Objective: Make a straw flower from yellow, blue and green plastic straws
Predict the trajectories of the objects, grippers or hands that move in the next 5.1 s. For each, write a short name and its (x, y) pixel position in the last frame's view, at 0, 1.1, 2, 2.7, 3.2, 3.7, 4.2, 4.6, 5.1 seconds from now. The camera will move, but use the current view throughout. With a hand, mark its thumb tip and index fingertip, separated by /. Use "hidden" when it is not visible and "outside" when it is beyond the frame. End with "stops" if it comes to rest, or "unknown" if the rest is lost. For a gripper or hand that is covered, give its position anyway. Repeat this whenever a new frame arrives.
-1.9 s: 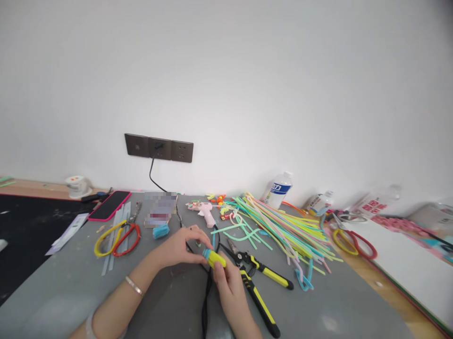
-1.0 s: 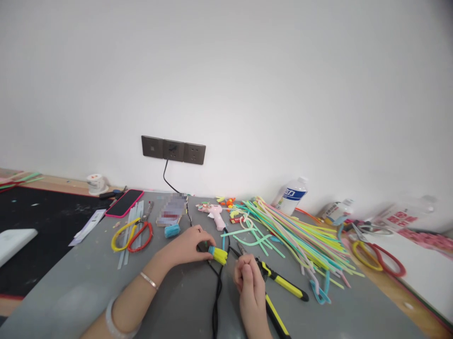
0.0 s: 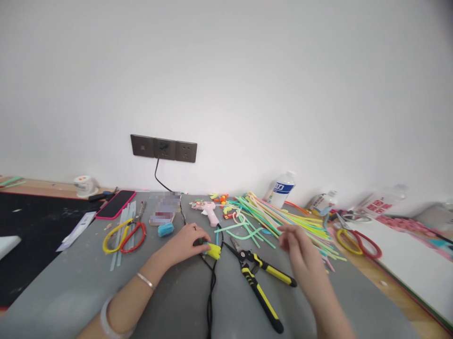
long pink straw: hidden hidden (295, 188) (256, 203) (229, 194) (224, 188) (172, 240) (172, 282) (178, 274)
left hand: (210, 247)/(210, 244) (211, 245)/(212, 245) (210, 245)/(212, 245) (219, 246)/(222, 243) (210, 228)/(210, 237) (216, 238)/(215, 244) (213, 235)/(213, 237) (212, 231)/(215, 245) (216, 239)/(215, 252)
right hand: (288, 234)/(278, 232) (271, 235)/(274, 231) (300, 196)/(293, 195) (253, 194)/(253, 211) (225, 210)/(226, 203) (214, 244)/(209, 235) (236, 225)/(237, 229) (221, 238)/(221, 246) (252, 277)/(259, 261)

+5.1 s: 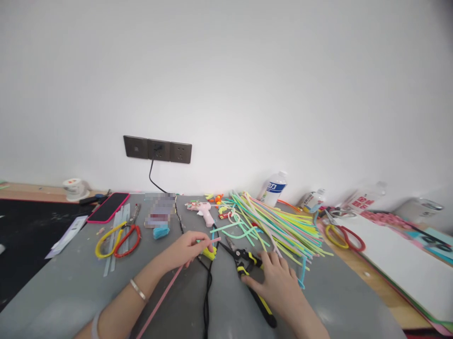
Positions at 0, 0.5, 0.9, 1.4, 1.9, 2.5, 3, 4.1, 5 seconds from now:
long pink straw: (175, 277) (175, 282) (176, 283) (176, 283) (178, 285) (178, 287) (178, 287) (176, 290) (190, 285)
black and yellow pliers: (249, 268) (256, 272) (246, 271) (235, 268) (234, 269) (233, 271) (232, 271) (236, 275) (253, 273)
left hand: (212, 240)/(211, 253) (210, 235)/(205, 248) (209, 232)/(216, 239) (208, 229)/(216, 238) (209, 230)/(215, 237) (209, 231)/(214, 237) (210, 230)/(215, 236) (213, 237)/(219, 242) (194, 219)/(188, 218)
right hand: (248, 275)/(254, 259) (264, 294)/(260, 276) (247, 296)/(244, 273) (238, 293)/(235, 272) (238, 294)/(232, 274) (235, 294)/(231, 280) (235, 295)/(230, 279) (238, 301)/(232, 281) (253, 270)/(247, 250)

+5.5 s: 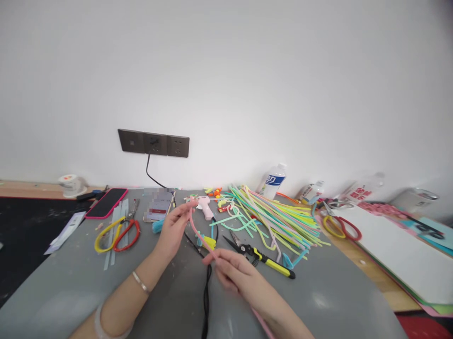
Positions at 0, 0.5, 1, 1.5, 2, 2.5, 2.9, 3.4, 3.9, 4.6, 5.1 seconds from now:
yellow and blue straw flower piece: (207, 242) (207, 242) (207, 242) (206, 244) (206, 241) (206, 242) (208, 243) (209, 237) (198, 218) (179, 199) (186, 208)
long pink straw: (212, 253) (247, 227) hidden hidden hidden hidden hidden hidden hidden hidden hidden
left hand: (192, 212)/(195, 204) (191, 212)/(192, 203) (195, 214)/(197, 213) (207, 230)/(208, 224) (205, 248)/(207, 239) (206, 247)/(213, 234) (205, 243)/(214, 233) (208, 237)/(213, 228) (197, 219)/(198, 210) (174, 198)/(173, 191) (184, 206)/(184, 198)
right hand: (216, 256)/(204, 263) (243, 212)/(241, 208) (226, 225)/(224, 225) (227, 223)/(227, 224) (220, 238)/(222, 237) (218, 237)/(221, 238) (214, 240)/(215, 246) (217, 238)/(217, 243) (219, 242)/(218, 247) (212, 232)/(208, 237) (204, 210)/(208, 209)

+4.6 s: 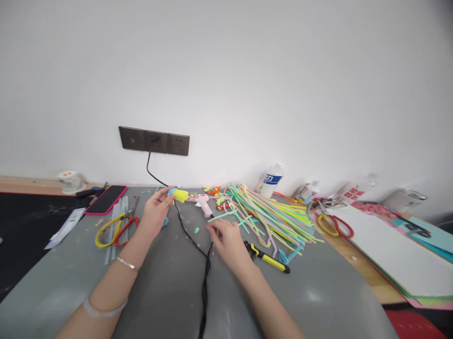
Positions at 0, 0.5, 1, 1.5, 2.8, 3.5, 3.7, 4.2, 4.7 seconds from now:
yellow and blue straw flower piece: (179, 195) (186, 204) (187, 200) (187, 199) (189, 201) (189, 202) (189, 202) (189, 202) (183, 196)
pink hot glue gun: (203, 202) (202, 201) (213, 187) (221, 178) (220, 215) (220, 214) (221, 214) (219, 214) (223, 205)
left hand: (174, 195)/(173, 188) (183, 203)/(183, 195) (184, 203)/(182, 195) (184, 203)/(180, 196) (184, 207)/(183, 198) (182, 206)/(183, 198) (183, 207)/(183, 198) (181, 206)/(184, 199) (180, 200)/(177, 193)
right hand: (210, 228)/(206, 233) (203, 207)/(207, 206) (208, 194)/(209, 196) (209, 188)/(212, 190) (216, 222)/(208, 226) (216, 221)/(209, 227) (215, 221)/(209, 227) (213, 222)/(209, 229) (222, 208)/(220, 216)

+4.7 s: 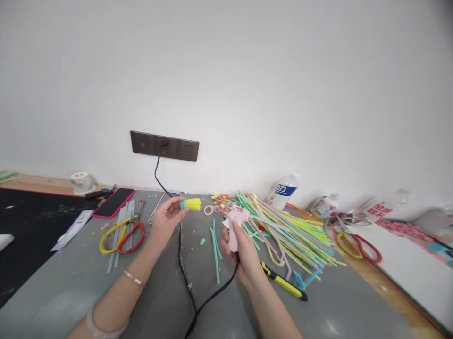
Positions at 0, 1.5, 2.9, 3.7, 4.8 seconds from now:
yellow and blue straw flower piece: (191, 204) (204, 216) (211, 229) (211, 230) (205, 221)
pink hot glue gun: (235, 219) (209, 221) stops
left hand: (188, 208)/(184, 200) (200, 220)/(199, 210) (205, 232)/(208, 222) (204, 232)/(209, 222) (198, 223)/(202, 215)
right hand: (232, 220)/(230, 228) (228, 272)/(221, 274) (228, 260)/(227, 262) (224, 256)/(226, 260) (220, 213)/(223, 217)

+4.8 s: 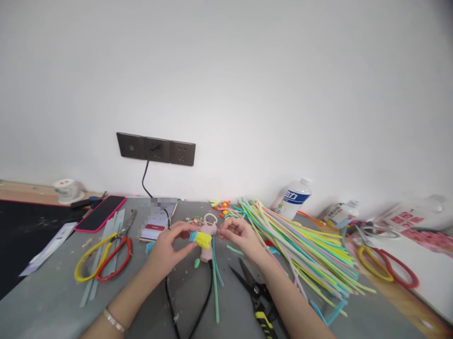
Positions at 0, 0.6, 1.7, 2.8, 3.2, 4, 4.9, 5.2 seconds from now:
yellow and blue straw flower piece: (201, 239) (201, 240) (201, 245) (201, 242) (204, 250) (204, 254) (203, 243) (203, 241)
left hand: (193, 242)/(198, 232) (193, 243)/(197, 233) (194, 246)/(200, 234) (195, 245)/(199, 233) (198, 249)/(204, 236) (199, 251)/(206, 239) (197, 249)/(197, 239) (196, 250)/(194, 242)
right hand: (220, 230)/(223, 234) (216, 235)/(219, 236) (218, 231)/(222, 233) (222, 232)/(221, 234) (218, 245)/(217, 251) (214, 252)/(213, 253) (213, 248)/(210, 244) (215, 244)/(213, 242)

